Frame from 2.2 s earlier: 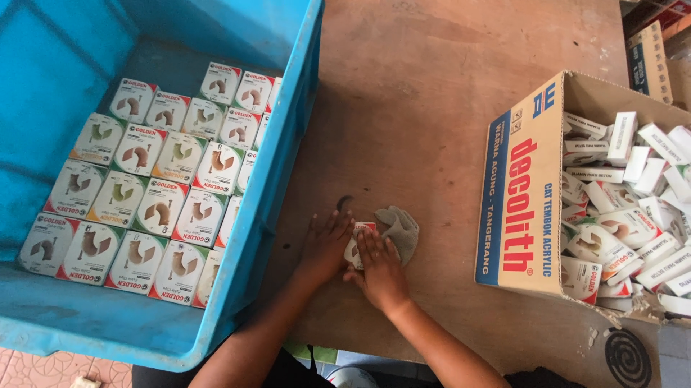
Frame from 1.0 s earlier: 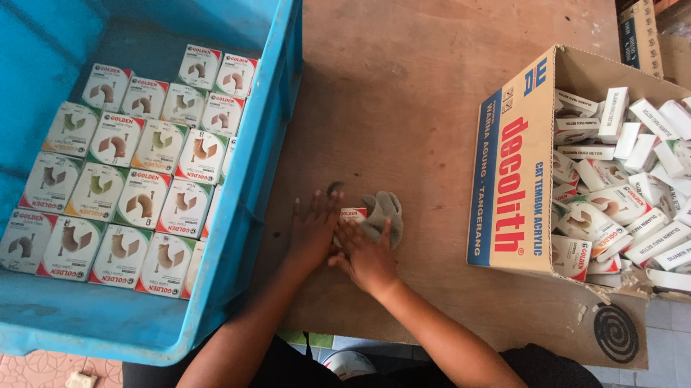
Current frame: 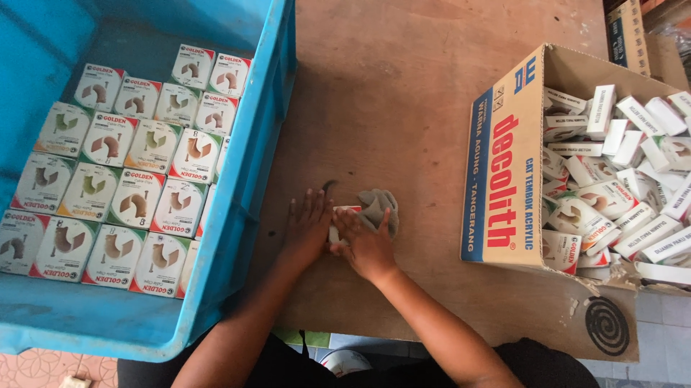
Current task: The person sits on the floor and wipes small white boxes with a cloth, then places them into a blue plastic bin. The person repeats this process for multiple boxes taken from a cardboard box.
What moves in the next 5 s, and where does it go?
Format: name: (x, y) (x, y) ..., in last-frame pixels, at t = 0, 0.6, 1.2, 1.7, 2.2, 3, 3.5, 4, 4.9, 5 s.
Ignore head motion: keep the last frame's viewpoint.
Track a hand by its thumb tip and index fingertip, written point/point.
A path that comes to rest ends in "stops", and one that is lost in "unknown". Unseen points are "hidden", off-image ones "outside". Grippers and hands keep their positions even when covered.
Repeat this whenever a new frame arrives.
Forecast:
left hand: (329, 249)/(331, 199) (336, 263)/(332, 199) (337, 265)/(332, 201) (336, 257)/(333, 200) (332, 256)/(332, 193) (339, 261)/(337, 204) (340, 261)/(336, 202) (334, 254)/(331, 193) (337, 259)/(330, 193) (340, 258)/(329, 192)
right hand: (328, 246)/(333, 217) (336, 284)/(338, 248) (336, 261)/(337, 230) (327, 279)/(330, 241) (327, 268)/(329, 233) (336, 248)/(346, 213) (335, 244)/(343, 213) (327, 256)/(331, 220) (330, 235)/(338, 210) (333, 234)/(342, 209)

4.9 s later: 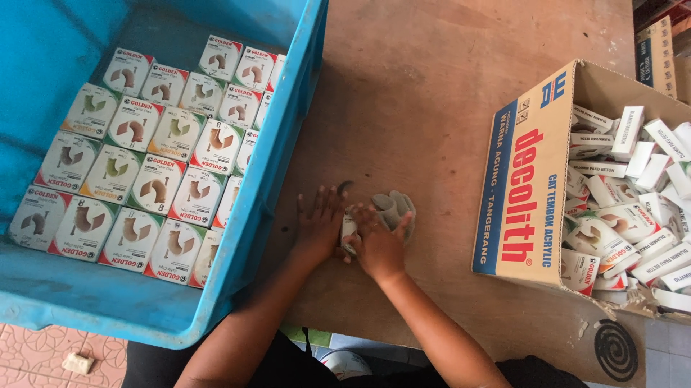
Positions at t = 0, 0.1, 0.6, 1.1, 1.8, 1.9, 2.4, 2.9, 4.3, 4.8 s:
grey cloth glove: (394, 213) (396, 213) (392, 216) (397, 215) (394, 226) (395, 228) (396, 220) (394, 218) (394, 216) (389, 221)
left hand: (348, 259)/(346, 193) (351, 259)/(345, 192) (348, 244)/(345, 191) (348, 258)/(348, 197) (351, 262)/(346, 201) (351, 263)/(345, 201) (350, 261)/(346, 198) (353, 263)/(347, 199) (345, 254)/(345, 196) (347, 262)/(347, 197)
right hand: (344, 235)/(354, 210) (347, 234)/(357, 209) (339, 239)/(348, 213) (345, 249)/(354, 222) (351, 289)/(361, 247) (351, 294)/(361, 252) (352, 279)/(360, 239) (345, 269)/(358, 229) (338, 259)/(345, 224) (348, 284)/(343, 246)

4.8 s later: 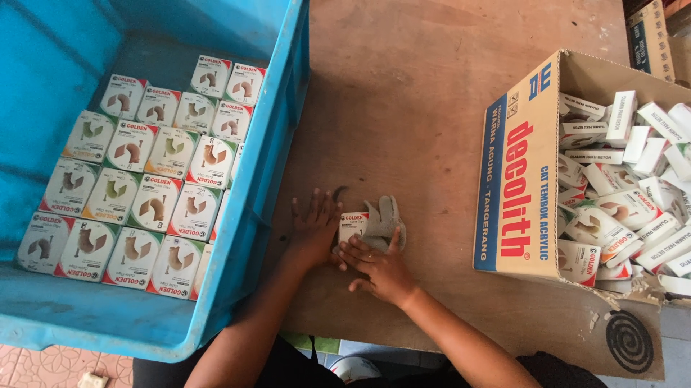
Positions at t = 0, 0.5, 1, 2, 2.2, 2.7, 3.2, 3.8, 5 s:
grey cloth glove: (384, 224) (384, 224) (384, 224) (390, 220) (385, 228) (385, 227) (387, 223) (392, 214) (397, 214)
right hand: (347, 290)/(340, 253) (352, 288)/(346, 257) (334, 281)/(338, 245) (347, 267)/(352, 233) (340, 290)/(347, 250) (340, 286)/(346, 248) (339, 272)/(347, 239) (343, 241)/(355, 213) (373, 237)/(377, 213)

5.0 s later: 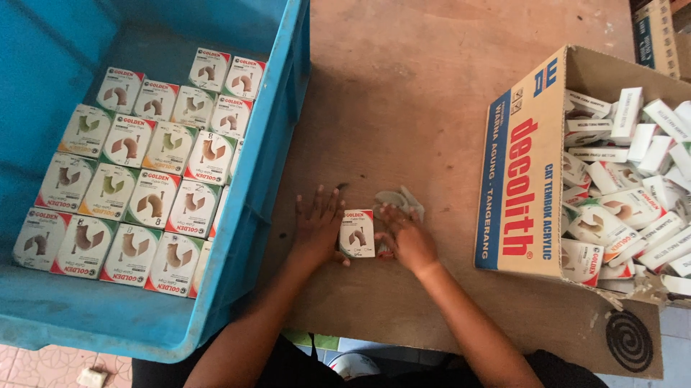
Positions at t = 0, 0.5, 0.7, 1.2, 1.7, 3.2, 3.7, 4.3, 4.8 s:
left hand: (351, 264)/(344, 203) (348, 263)/(350, 208) (360, 251)/(361, 201) (361, 235)/(370, 220) (359, 251)/(362, 236) (358, 260)/(356, 222) (353, 259)/(359, 216) (347, 257)/(351, 205) (338, 264)/(343, 205)
right hand: (374, 235)/(378, 211) (357, 261)/(358, 210) (358, 248)/(363, 212) (370, 240)/(368, 215) (374, 264)/(365, 235) (375, 231)/(364, 222) (348, 263)/(358, 222) (350, 285)/(352, 245) (346, 280)/(351, 239)

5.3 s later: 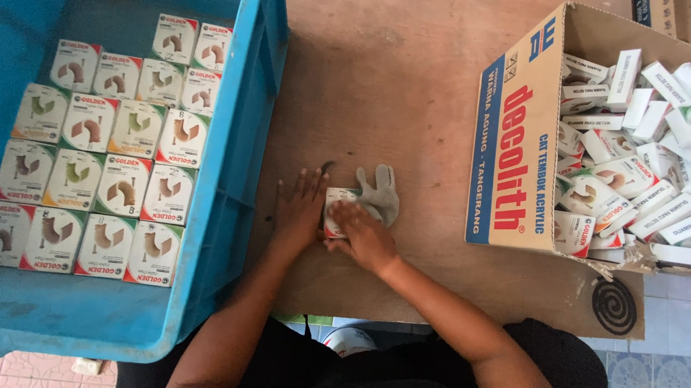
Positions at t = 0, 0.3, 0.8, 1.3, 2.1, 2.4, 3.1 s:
right hand: (326, 245)/(329, 210) (320, 249)/(326, 206) (331, 272)/(327, 229) (334, 269)/(329, 233) (327, 245)/(328, 208) (323, 246)/(331, 199) (325, 231)/(336, 191)

